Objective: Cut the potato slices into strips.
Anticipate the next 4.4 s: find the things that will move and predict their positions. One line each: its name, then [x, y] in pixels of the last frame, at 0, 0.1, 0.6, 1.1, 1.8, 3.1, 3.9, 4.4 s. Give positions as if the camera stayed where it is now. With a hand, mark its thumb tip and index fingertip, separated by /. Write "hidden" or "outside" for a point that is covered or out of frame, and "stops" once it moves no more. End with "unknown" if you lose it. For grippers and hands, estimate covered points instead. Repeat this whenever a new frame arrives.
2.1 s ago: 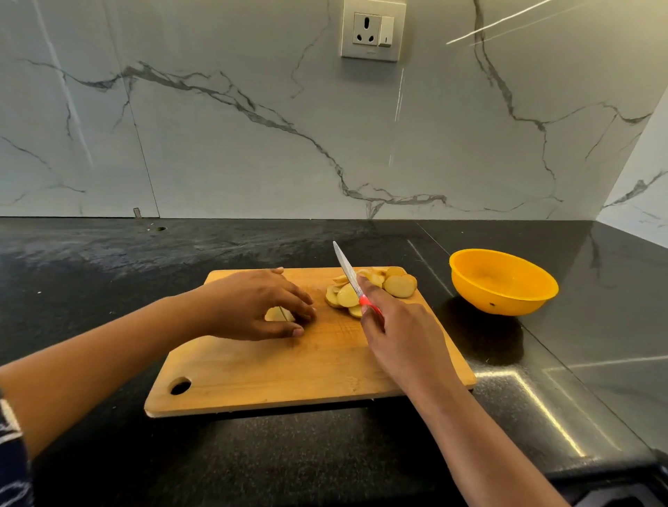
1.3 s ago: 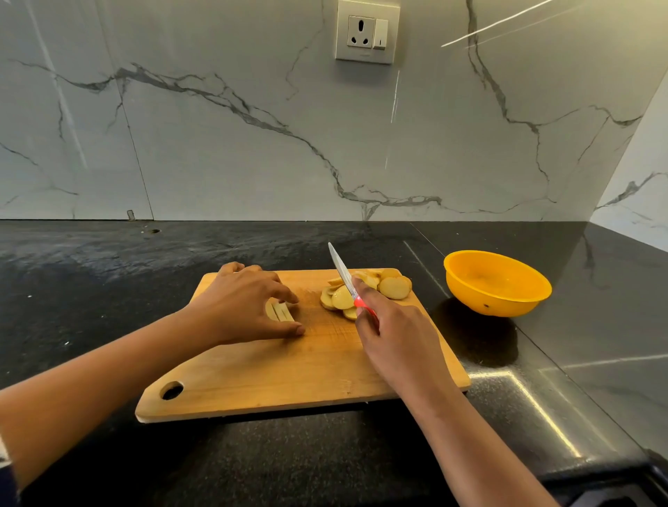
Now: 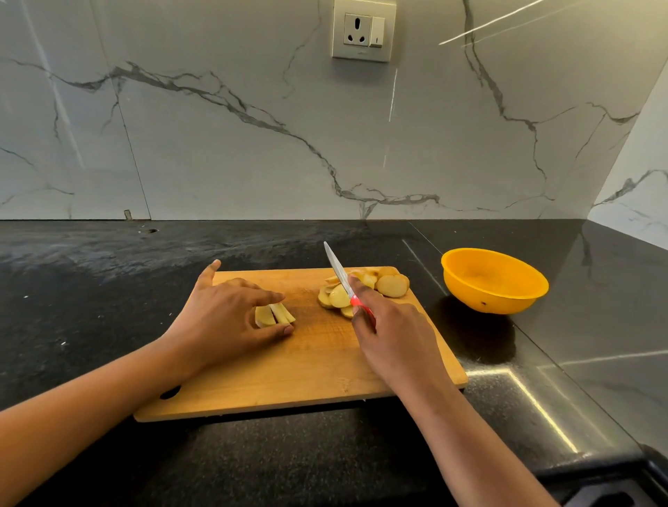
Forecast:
small knife with red handle: [352, 296] [353, 296] [352, 296] [354, 295] [353, 295] [308, 328] [305, 320] [304, 322]
left hand: [289, 326]/[291, 288] [293, 327]/[293, 292] [290, 326]/[292, 272] [257, 326]/[293, 304] [275, 324]/[288, 307] [267, 317]/[260, 287] [277, 313]/[286, 286] [269, 339]/[286, 288]
right hand: [350, 297]/[351, 256] [351, 296]/[351, 256] [350, 296]/[350, 257] [353, 296]/[353, 255] [352, 296]/[351, 256] [304, 337]/[298, 294] [302, 329]/[294, 286] [302, 333]/[296, 288]

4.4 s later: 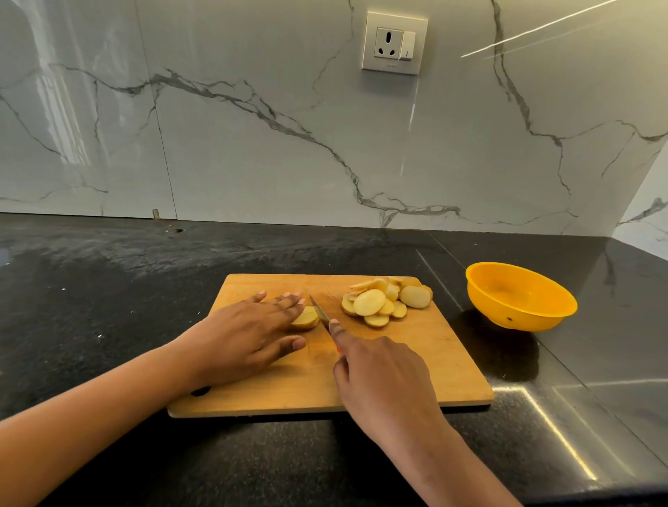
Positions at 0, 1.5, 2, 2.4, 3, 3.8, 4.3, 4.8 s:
small knife with red handle: [333, 328] [317, 322] [331, 331] [327, 341] [336, 354] [315, 332] [321, 341] [305, 332]
left hand: [300, 343]/[313, 293] [262, 358]/[299, 314] [263, 360]/[300, 313] [261, 363]/[299, 314] [262, 360]/[302, 317] [265, 360]/[304, 317] [262, 359]/[301, 312] [252, 364]/[295, 313]
right hand: [330, 339]/[325, 294] [317, 337]/[309, 302] [326, 350]/[319, 296] [314, 362]/[313, 303] [325, 358]/[319, 303] [312, 357]/[303, 306] [316, 342]/[312, 293] [307, 343]/[299, 298]

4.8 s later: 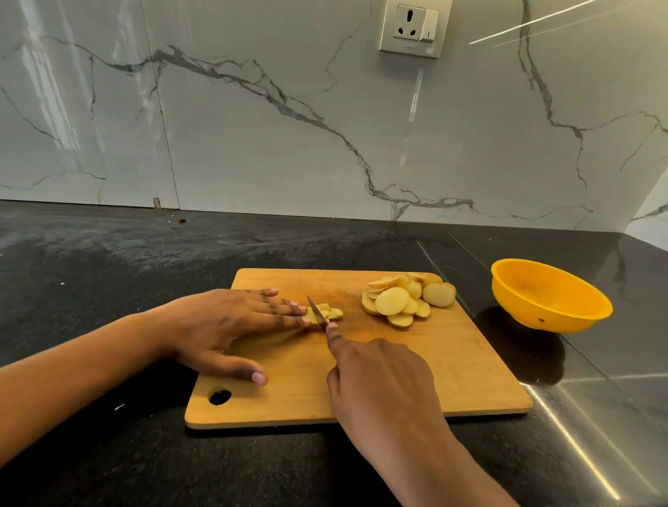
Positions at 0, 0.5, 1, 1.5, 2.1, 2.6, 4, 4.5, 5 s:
small knife with red handle: [330, 335] [339, 358] [333, 344] [332, 339] [329, 337] [316, 332] [421, 350] [420, 295] [393, 258]
bunch of cut potato pieces: [323, 314] [321, 316] [320, 317] [319, 317] [323, 316] [322, 316] [324, 318] [301, 292] [330, 298]
left hand: [274, 369]/[317, 313] [276, 366]/[316, 314] [274, 356]/[306, 311] [275, 343]/[305, 301] [274, 344]/[305, 310] [273, 352]/[306, 320] [311, 318]/[316, 297] [316, 298]/[318, 293] [353, 314]/[350, 301]
right hand: [333, 347]/[322, 298] [339, 370]/[328, 312] [329, 352]/[322, 295] [327, 344]/[321, 292] [324, 344]/[322, 293] [318, 359]/[309, 304] [426, 355]/[401, 324] [418, 300]/[411, 266] [392, 261]/[388, 232]

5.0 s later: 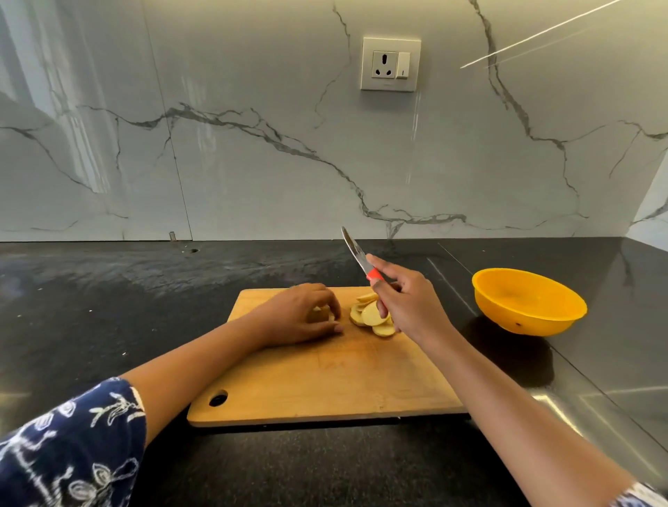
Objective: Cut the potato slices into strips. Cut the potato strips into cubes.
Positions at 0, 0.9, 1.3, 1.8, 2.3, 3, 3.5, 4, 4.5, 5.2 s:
small knife with red handle: [373, 273] [373, 291] [383, 285] [414, 274] [426, 270] [396, 285] [382, 303] [358, 348] [347, 347] [342, 350]
bunch of cut potato pieces: [320, 313] [270, 295] [266, 304] stops
round potato slice: [374, 314] [374, 314] [374, 314] [374, 314] [374, 312] [309, 331] [315, 331] [321, 334] stops
left hand: [341, 326]/[340, 315] [293, 304]/[295, 301] [279, 267]/[292, 282] [340, 288]/[346, 274] [390, 317]/[379, 293] [295, 326]/[321, 292] [311, 337]/[316, 318] [315, 351]/[320, 341] [301, 370]/[323, 330] [301, 374]/[323, 332]
right hand: [371, 275]/[368, 250] [371, 292]/[365, 265] [383, 287]/[377, 261] [411, 273]/[413, 251] [423, 271]/[428, 244] [393, 283]/[397, 257] [377, 302]/[374, 281] [358, 349]/[350, 316] [349, 351]/[340, 304] [349, 371]/[330, 322]

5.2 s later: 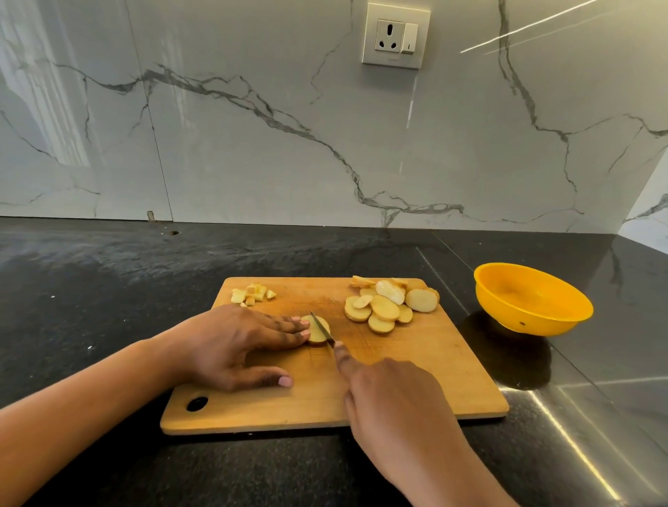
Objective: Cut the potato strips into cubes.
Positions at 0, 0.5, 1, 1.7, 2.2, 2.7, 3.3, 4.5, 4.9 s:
small knife with red handle: [337, 348] [342, 349] [336, 352] [341, 373] [335, 347] [322, 347] [332, 379] [398, 311] [385, 309]
left hand: [291, 374]/[315, 328] [292, 369]/[313, 327] [290, 367]/[309, 329] [291, 364]/[310, 328] [290, 362]/[306, 339] [291, 366]/[304, 343] [290, 368]/[304, 344] [316, 334]/[325, 291] [320, 348]/[332, 302]
right hand: [345, 371]/[324, 317] [343, 363]/[330, 313] [337, 351]/[326, 305] [344, 398]/[326, 338] [331, 347]/[324, 303] [323, 359]/[310, 310] [339, 406]/[321, 343] [400, 306]/[388, 270] [383, 306]/[380, 270]

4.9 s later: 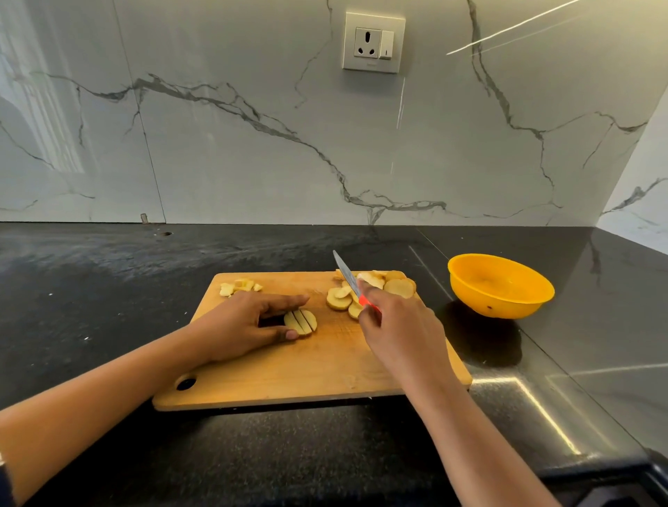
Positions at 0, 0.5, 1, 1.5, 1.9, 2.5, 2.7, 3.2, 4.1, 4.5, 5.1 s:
small knife with red handle: [360, 296] [360, 302] [363, 303] [352, 344] [321, 347] [330, 332] [320, 338] [326, 335] [313, 335] [306, 330] [316, 350]
left hand: [300, 333]/[313, 292] [303, 336]/[326, 294] [307, 328]/[313, 313] [275, 332]/[281, 293] [284, 325]/[288, 312] [285, 315]/[289, 299] [291, 324]/[288, 303] [278, 323]/[280, 300] [290, 325]/[293, 312] [289, 319]/[294, 320] [281, 323]/[292, 309]
right hand: [358, 293]/[356, 260] [359, 299]/[354, 269] [358, 300]/[358, 266] [345, 342]/[348, 300] [321, 353]/[325, 310] [329, 336]/[330, 292] [321, 343]/[323, 296] [324, 339]/[325, 293] [308, 345]/[309, 297] [309, 348]/[304, 298] [310, 355]/[311, 305]

